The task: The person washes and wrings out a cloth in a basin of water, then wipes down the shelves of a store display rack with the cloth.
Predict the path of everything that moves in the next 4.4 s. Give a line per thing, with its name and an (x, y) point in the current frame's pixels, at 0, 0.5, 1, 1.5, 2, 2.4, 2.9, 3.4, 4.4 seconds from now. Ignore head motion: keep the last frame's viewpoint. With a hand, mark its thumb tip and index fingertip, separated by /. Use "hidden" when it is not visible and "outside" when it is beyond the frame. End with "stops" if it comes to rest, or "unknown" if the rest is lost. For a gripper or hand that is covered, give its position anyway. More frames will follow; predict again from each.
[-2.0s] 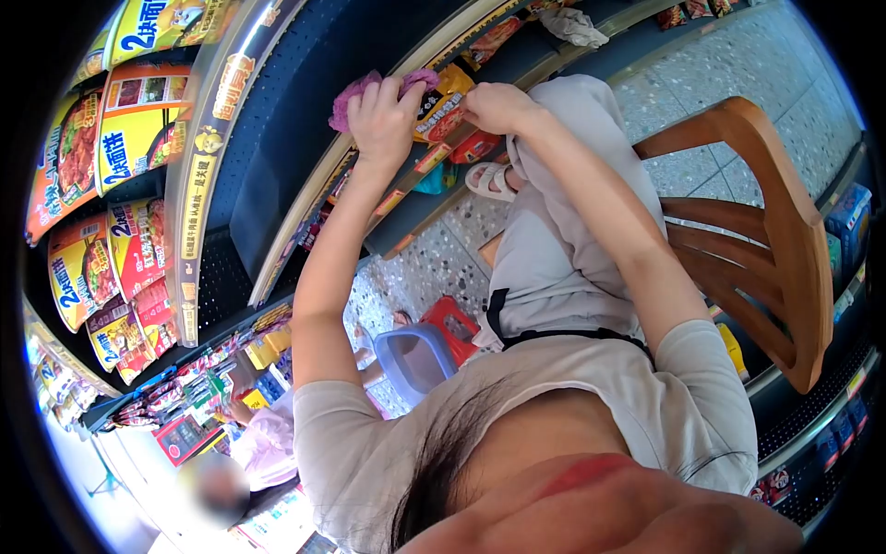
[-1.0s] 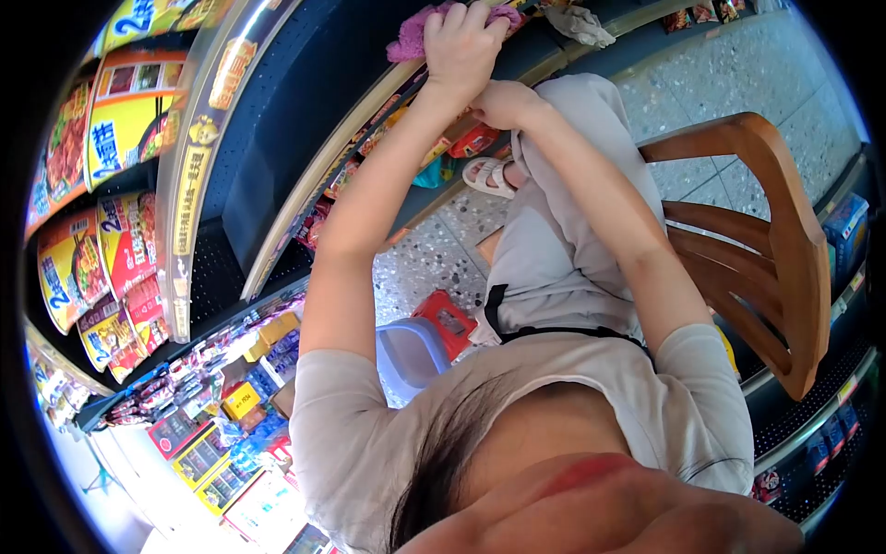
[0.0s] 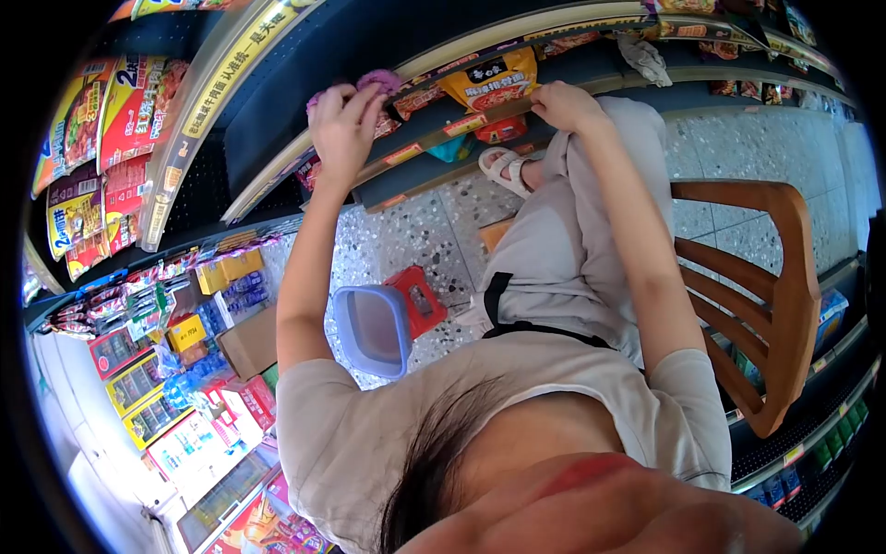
purple cleaning cloth: (363, 86) (392, 72) (395, 68) (360, 88) (330, 149) (329, 152) (322, 178) (321, 217) (301, 85)
left hand: (385, 99)/(381, 88) (408, 80)/(402, 72) (479, 51)/(471, 42) (421, 71)/(417, 66) (309, 133)/(322, 121) (295, 150)/(310, 120) (279, 175)/(292, 154) (274, 196)/(283, 166) (374, 193)/(359, 185)
right hand: (537, 106)/(539, 103) (535, 109)/(536, 102) (532, 108)/(532, 102) (525, 104)/(522, 98) (445, 127)/(441, 117) (322, 156)/(318, 125) (317, 150)/(310, 149) (294, 189)/(293, 190) (305, 88)/(297, 87)

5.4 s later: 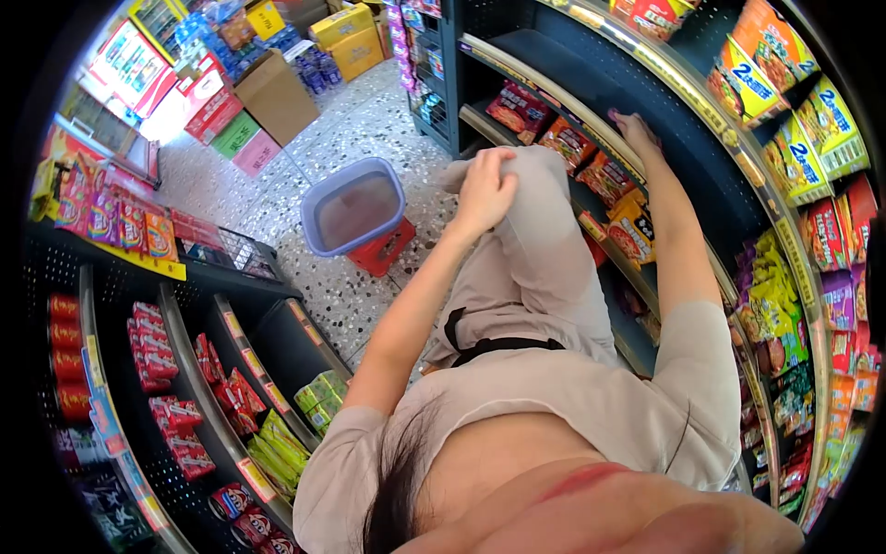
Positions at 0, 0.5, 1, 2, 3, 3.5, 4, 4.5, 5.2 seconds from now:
purple cleaning cloth: (616, 115) (616, 117) (603, 111) (597, 106) (596, 86) (609, 107) (605, 96) (602, 83) (613, 106)
left hand: (508, 175)/(508, 157) (507, 163)/(506, 150) (548, 110)/(555, 119) (548, 116)/(549, 112) stops
right hand: (615, 118)/(625, 121) (619, 126)/(615, 118) (607, 116)/(604, 110) (600, 113)/(598, 109) (596, 87)/(597, 87) (611, 112)/(611, 110) (607, 99)/(608, 98) (603, 83)/(606, 84) (615, 111)/(615, 109)

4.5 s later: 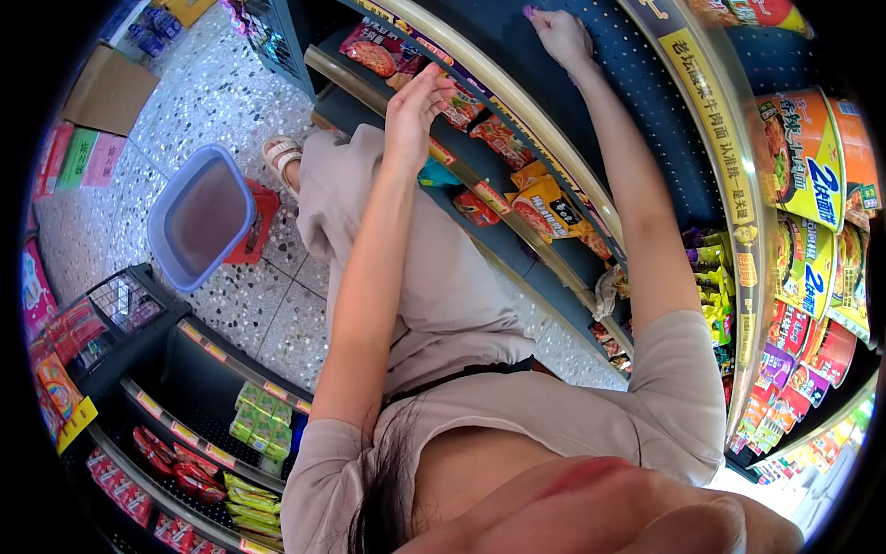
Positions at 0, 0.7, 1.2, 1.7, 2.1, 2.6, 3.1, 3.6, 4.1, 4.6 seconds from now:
purple cleaning cloth: (530, 14) (545, 55) (542, 17) (548, 12) (576, 38) (566, 28) (539, 4) (499, 25) (553, 56) (554, 59)
right hand: (532, 15)/(536, 14) (548, 64)/(547, 59) (541, 19)/(544, 16) (547, 12)/(550, 12) (574, 36)/(577, 40) (564, 27)/(569, 31) (537, 3)/(540, 4) (499, 33)/(499, 27) (484, 69)/(477, 62) (516, 89)/(506, 85)

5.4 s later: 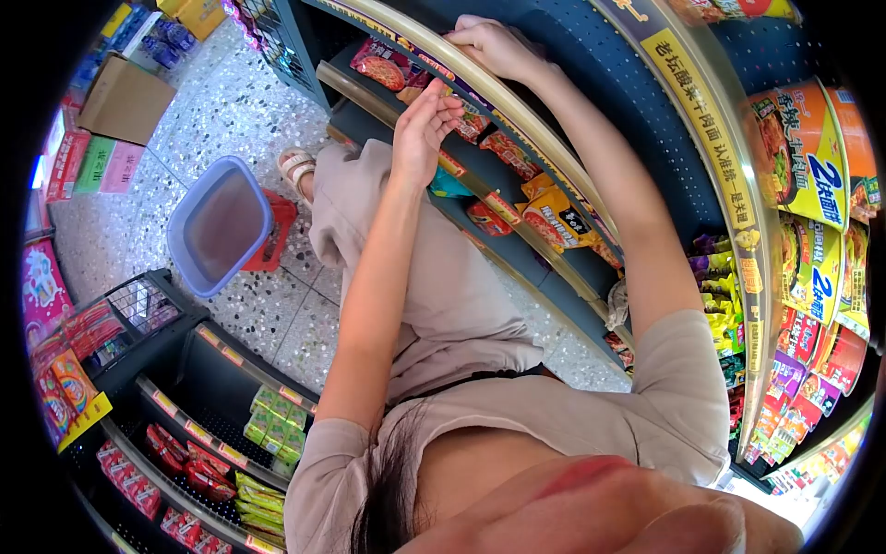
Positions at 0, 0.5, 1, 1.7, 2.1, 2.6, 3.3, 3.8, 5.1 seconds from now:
purple cleaning cloth: (521, 37) (504, 50) (487, 64) (450, 29) (483, 52) (490, 51) (464, 23) (506, 54) (494, 28)
right hand: (454, 50)/(442, 42) (487, 71)/(470, 63) (497, 74)/(486, 66) (459, 39)/(448, 30) (496, 63)/(485, 54) (503, 61)/(491, 50) (472, 30)/(462, 22) (517, 65)/(507, 54) (501, 37)/(494, 28)

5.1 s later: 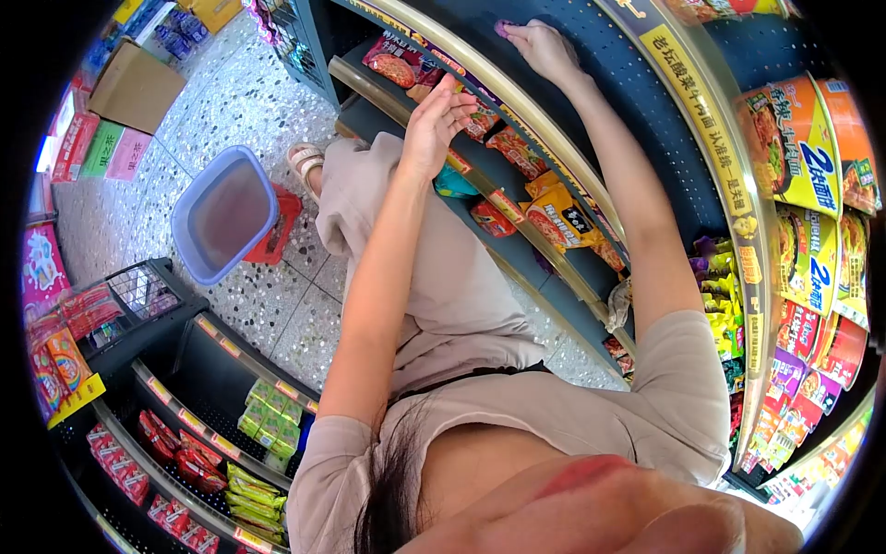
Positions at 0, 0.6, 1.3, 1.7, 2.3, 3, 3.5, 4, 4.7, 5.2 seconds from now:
purple cleaning cloth: (504, 29) (527, 47) (498, 10) (519, 29) (536, 42) (510, 5) (536, 37) (539, 36) (518, 2) (547, 37)
right hand: (511, 38)/(504, 29) (536, 56)/(531, 47) (499, 10)/(503, 12) (525, 38)/(520, 31) (541, 51)/(537, 44) (512, 4)/(512, 7) (541, 43)/(537, 37) (543, 43)/(541, 37) (520, 4)/(523, 7) (550, 42)/(547, 36)

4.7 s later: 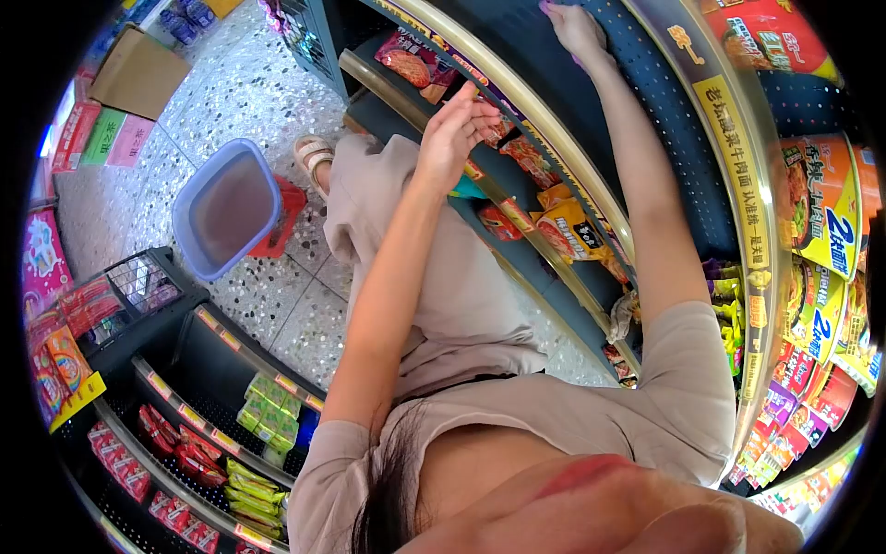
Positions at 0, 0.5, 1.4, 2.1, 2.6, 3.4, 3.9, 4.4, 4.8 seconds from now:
purple cleaning cloth: (545, 7) (573, 47) (553, 4) (575, 25) (607, 102) (625, 129) (628, 147) (632, 149) (667, 151)
right hand: (548, 9)/(550, 12) (577, 53)/(574, 45) (554, 1)/(559, 9) (576, 26)/(583, 29) (595, 73)/(596, 77) (659, 108)/(655, 96) (642, 149)/(650, 135) (649, 141)/(647, 140) (684, 118)/(689, 112)

